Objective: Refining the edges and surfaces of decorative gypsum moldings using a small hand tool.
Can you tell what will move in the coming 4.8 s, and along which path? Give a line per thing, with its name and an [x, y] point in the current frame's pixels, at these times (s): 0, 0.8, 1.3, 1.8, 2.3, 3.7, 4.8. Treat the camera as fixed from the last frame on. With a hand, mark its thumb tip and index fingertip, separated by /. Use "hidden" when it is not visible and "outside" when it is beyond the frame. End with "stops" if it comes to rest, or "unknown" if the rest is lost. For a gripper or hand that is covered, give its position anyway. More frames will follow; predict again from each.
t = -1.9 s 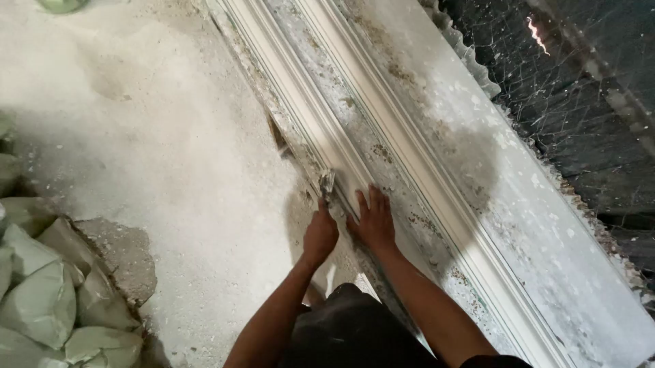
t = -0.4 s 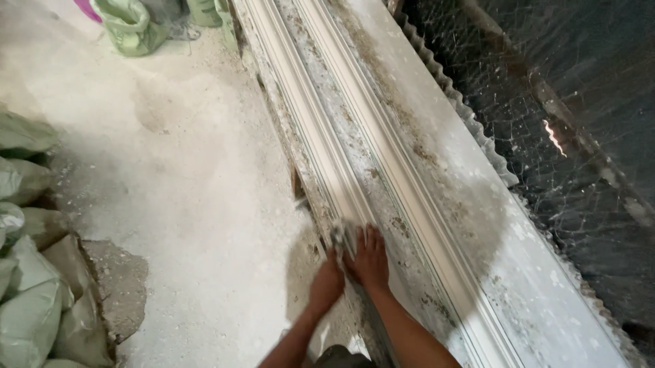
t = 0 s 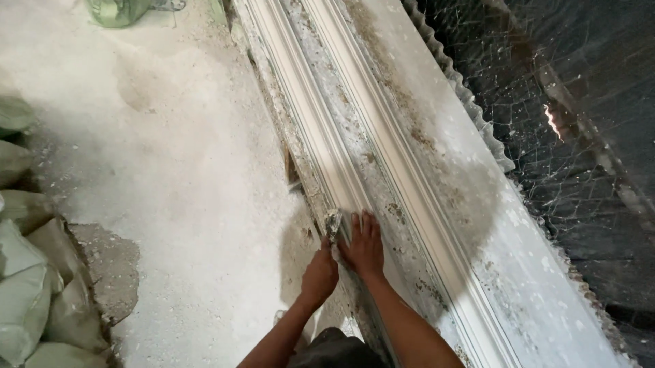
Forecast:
small metal putty knife with dark handle: [331, 230] [328, 221] [335, 236] [313, 189] [290, 144] [288, 152] [276, 128]
left hand: [330, 258]/[324, 236] [334, 251]/[326, 225] [335, 272]/[329, 245] [310, 219]/[307, 197] [287, 174]/[283, 150] [284, 179]/[283, 159] [274, 155]/[272, 134]
right hand: [340, 237]/[355, 214] [342, 239]/[356, 213] [341, 237]/[356, 214] [338, 238]/[354, 213] [301, 155]/[311, 137] [293, 150]/[303, 132] [292, 156]/[302, 137]

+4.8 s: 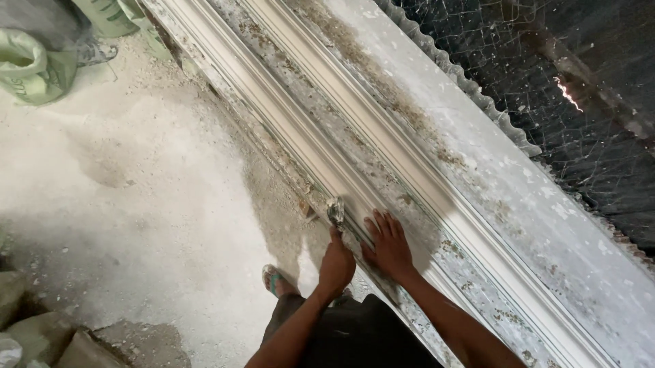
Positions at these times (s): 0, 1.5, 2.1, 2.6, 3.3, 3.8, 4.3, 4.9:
small metal putty knife with dark handle: [336, 219] [298, 167] [287, 149] [280, 137] [272, 115] [261, 102] [256, 97] [245, 92]
left hand: [347, 251]/[333, 227] [310, 191]/[298, 173] [298, 177]/[286, 158] [291, 161]/[279, 146] [283, 138]/[271, 120] [271, 128]/[259, 109] [266, 123]/[254, 105] [256, 114]/[244, 97]
right hand: [362, 242]/[366, 219] [320, 177]/[326, 151] [319, 175]/[327, 151] [294, 142]/[300, 117] [286, 121]/[293, 95] [282, 119]/[288, 93] [283, 120]/[289, 92] [259, 98]/[266, 71]

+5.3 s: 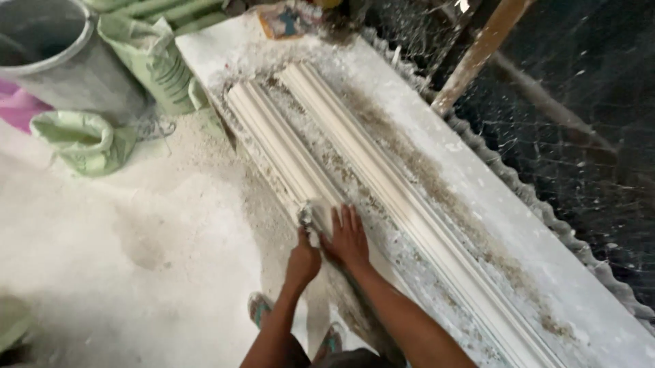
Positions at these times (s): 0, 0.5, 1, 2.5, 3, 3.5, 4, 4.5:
small metal putty knife with dark handle: [304, 222] [307, 225] [300, 227] [288, 204] [283, 190] [278, 184] [266, 167] [269, 171]
left hand: [312, 251]/[301, 229] [315, 257]/[303, 233] [308, 258]/[296, 233] [296, 234]/[286, 215] [289, 219]/[280, 201] [284, 211]/[275, 191] [279, 194]/[269, 174] [273, 198]/[268, 177]
right hand: [321, 235]/[335, 209] [318, 232]/[335, 205] [315, 238]/[332, 212] [296, 203]/[298, 177] [294, 191]/[294, 160] [287, 188]/[293, 159] stops

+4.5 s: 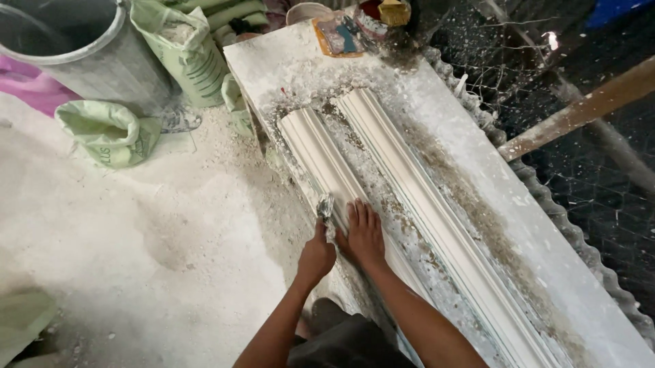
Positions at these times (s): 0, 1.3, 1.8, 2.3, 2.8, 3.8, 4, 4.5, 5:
small metal putty knife with dark handle: [323, 214] [303, 152] [296, 149] [297, 150] [299, 150] [290, 131] [288, 126] [255, 56] [262, 59]
left hand: [327, 246]/[321, 219] [308, 181]/[299, 158] [303, 178]/[294, 156] [307, 177]/[298, 154] [309, 178]/[298, 155] [297, 157]/[287, 138] [293, 150]/[283, 133] [259, 65]/[247, 50] [264, 65]/[269, 70]
right hand: [340, 232]/[351, 204] [321, 175]/[329, 151] [319, 175]/[328, 154] [321, 175]/[328, 152] [323, 176]/[329, 153] [321, 177]/[329, 154] [321, 176]/[330, 155] [322, 146]/[332, 128] [312, 127]/[329, 115]

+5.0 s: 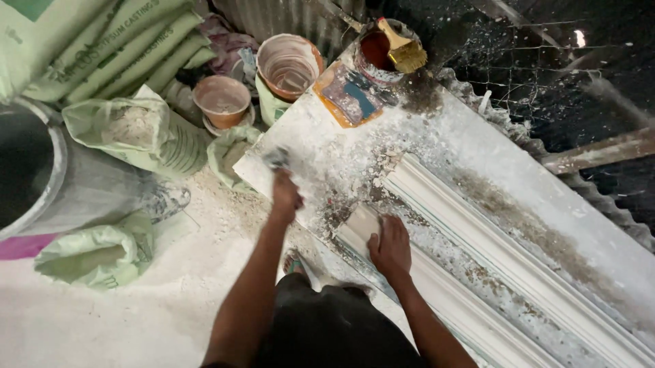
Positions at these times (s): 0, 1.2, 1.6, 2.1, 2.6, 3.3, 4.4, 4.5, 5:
small metal putty knife with dark handle: [279, 167] [344, 199] [421, 252] [426, 265] [436, 257] [454, 186] [443, 173] [443, 171] [433, 160]
left hand: [285, 173]/[290, 174] [345, 224]/[336, 204] [416, 264]/[415, 258] [426, 265]/[422, 263] [437, 262]/[435, 258] [428, 187]/[434, 178] [415, 175]/[416, 173] [414, 172]/[418, 170] [407, 157]/[412, 154]
right hand: [371, 236]/[383, 216] [426, 261]/[421, 259] [430, 285]/[428, 289] [445, 290]/[435, 286] [430, 280]/[439, 262] [464, 196]/[458, 189] [451, 185]/[444, 176] [449, 181]/[443, 173] [437, 169]/[431, 162]

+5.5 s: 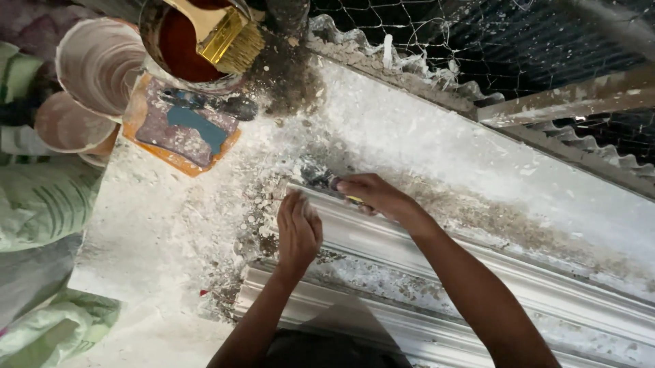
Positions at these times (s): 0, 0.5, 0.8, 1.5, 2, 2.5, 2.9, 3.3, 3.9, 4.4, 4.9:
small metal putty knife with dark handle: [334, 184] [334, 184] [341, 183] [113, 207] [142, 226] [129, 240] [214, 221] [298, 177] [308, 177] [324, 182] [351, 193]
left hand: [314, 210]/[306, 197] [316, 211]/[309, 202] [312, 209]/[308, 198] [144, 216]/[128, 207] [139, 230]/[145, 210] [145, 249]/[143, 252] [225, 251]/[211, 231] [295, 196]/[290, 179] [296, 172]/[312, 170] [310, 180]/[321, 177] [337, 195]/[351, 190]
right hand: [339, 185]/[336, 185] [341, 183]/[344, 189] [346, 180]/[349, 179] [311, 247]/[297, 231] [369, 233]/[362, 222] [397, 230]/[400, 216] [432, 250]/[446, 233] [434, 277]/[452, 259] [439, 286]/[460, 269] stops

